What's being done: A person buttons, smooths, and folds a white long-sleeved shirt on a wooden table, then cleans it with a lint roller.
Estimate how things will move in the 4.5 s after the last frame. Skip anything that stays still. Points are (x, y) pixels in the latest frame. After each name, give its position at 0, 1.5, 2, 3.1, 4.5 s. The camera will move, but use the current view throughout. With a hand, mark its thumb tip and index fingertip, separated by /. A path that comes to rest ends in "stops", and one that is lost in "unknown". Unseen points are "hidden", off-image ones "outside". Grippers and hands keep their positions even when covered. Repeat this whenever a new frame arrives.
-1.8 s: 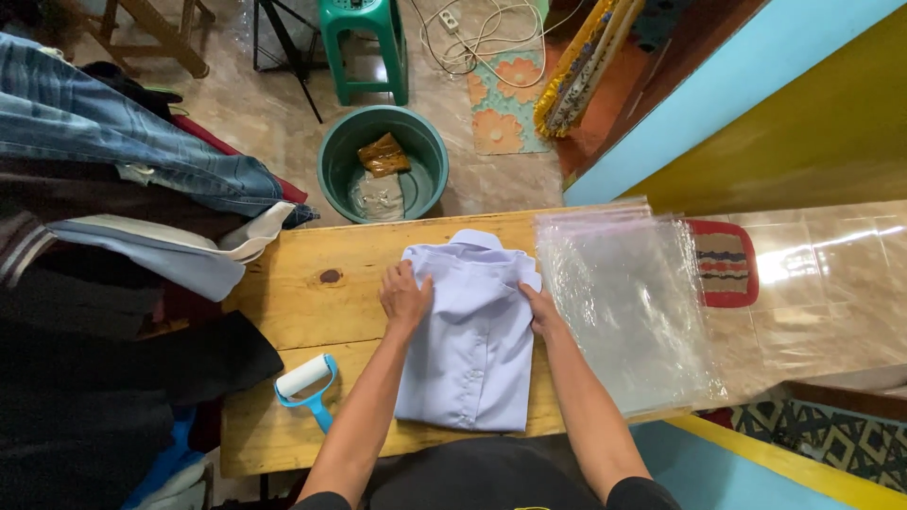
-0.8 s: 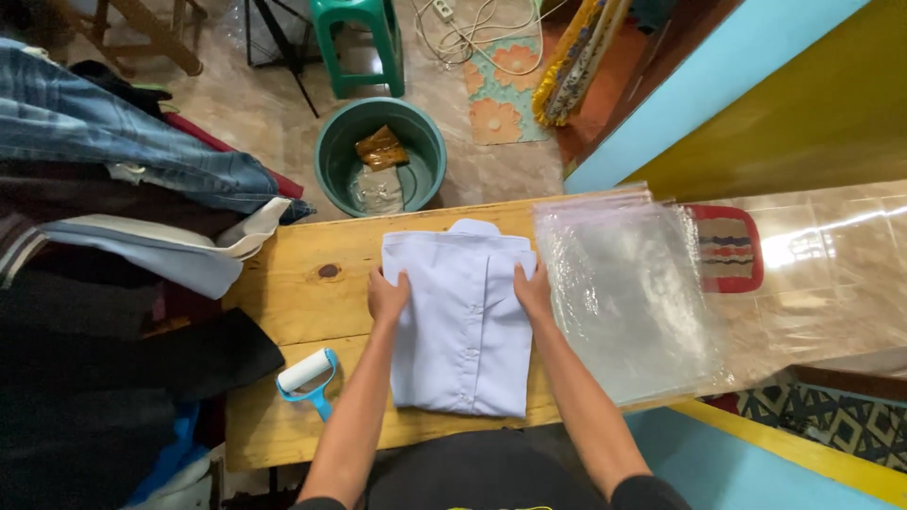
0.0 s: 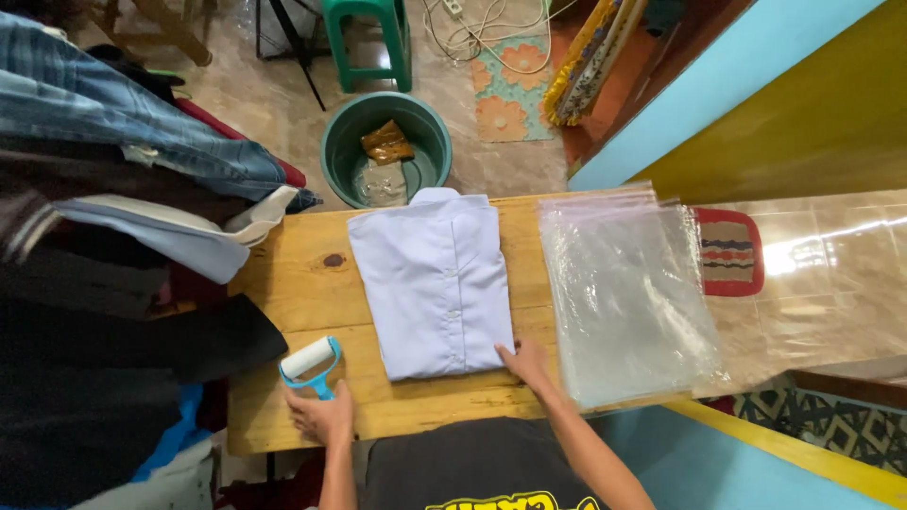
blue-handled lint roller: (312, 368) (351, 239) (375, 379) (309, 345) (309, 345)
left hand: (339, 385)/(284, 390) (352, 233)/(364, 234) (365, 396)/(356, 405) (466, 263)/(452, 240) (388, 376)/(352, 352)
right hand: (494, 344)/(511, 354) (495, 361)/(500, 366) (495, 366)/(496, 363) (452, 362)/(492, 323) (493, 340)/(518, 318)

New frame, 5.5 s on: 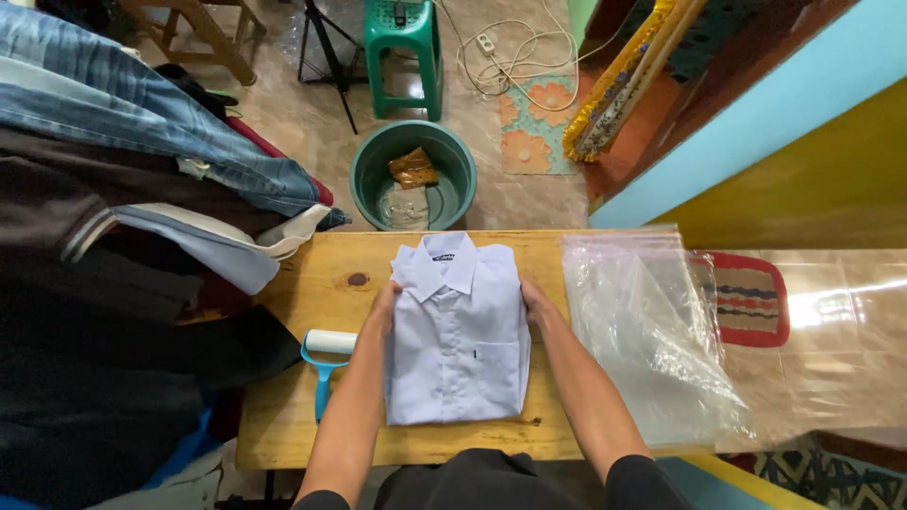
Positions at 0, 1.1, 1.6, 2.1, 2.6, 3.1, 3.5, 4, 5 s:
blue-handled lint roller: (327, 358) (327, 358) (327, 358) (327, 358) (327, 358) (323, 352) (437, 349) (479, 373) (405, 387)
left hand: (406, 279)/(405, 284) (395, 277)/(372, 269) (387, 298)/(385, 304) (397, 337)/(395, 336) (406, 394)/(394, 383) (340, 388)/(301, 366) (432, 393)/(418, 375) (481, 407)/(468, 407) (411, 415)/(405, 417)
right hand: (515, 268)/(514, 279) (488, 281)/(524, 281) (508, 301)/(510, 306) (501, 346)/(502, 347) (500, 376)/(509, 393) (510, 394)/(515, 396) (504, 404)/(510, 397) (501, 403)/(505, 396) (513, 403)/(513, 405)

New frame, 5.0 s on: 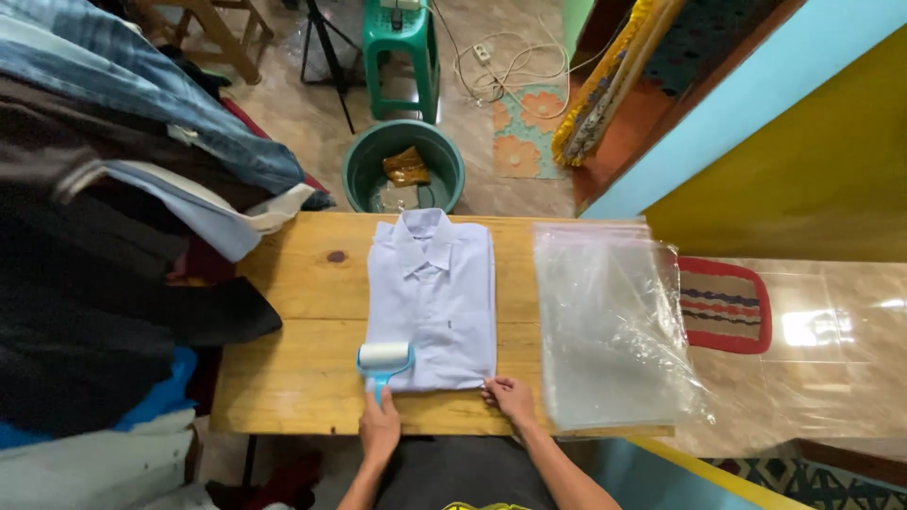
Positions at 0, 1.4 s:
blue-handled lint roller: (384, 367) (433, 229)
left hand: (385, 390)/(381, 393) (431, 239)/(432, 246)
right hand: (485, 380)/(485, 384) (398, 374)/(402, 342)

